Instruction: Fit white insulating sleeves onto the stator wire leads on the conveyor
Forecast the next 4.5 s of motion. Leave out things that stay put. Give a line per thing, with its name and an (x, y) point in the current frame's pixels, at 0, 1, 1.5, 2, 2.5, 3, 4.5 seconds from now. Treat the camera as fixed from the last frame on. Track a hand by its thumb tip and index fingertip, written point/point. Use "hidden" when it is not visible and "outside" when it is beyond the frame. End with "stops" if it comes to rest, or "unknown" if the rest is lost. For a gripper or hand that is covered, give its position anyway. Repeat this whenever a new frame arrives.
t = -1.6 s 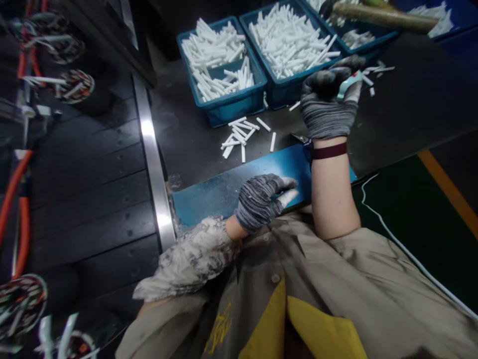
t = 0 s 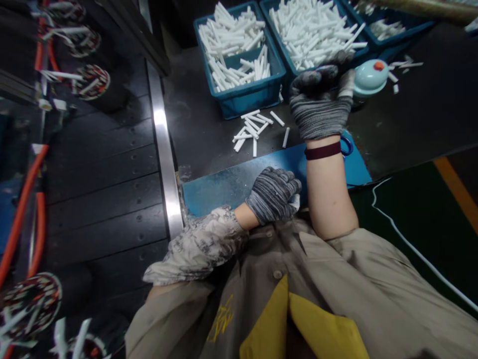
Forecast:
copper-wound stator with orange cable: (97, 86) (97, 86) (91, 91) (106, 134) (160, 187) (214, 193) (222, 188)
left hand: (298, 195)/(296, 187) (165, 126)/(138, 104) (115, 83)/(93, 88) (137, 137)/(107, 131) (185, 199)/(173, 184) (212, 224)/(210, 183) (238, 199)/(227, 184)
right hand: (341, 105)/(338, 97) (302, 184)/(299, 169) (301, 183)/(297, 176) (302, 183)/(297, 177) (302, 183)/(298, 177) (305, 182)/(299, 176) (266, 167)/(263, 159)

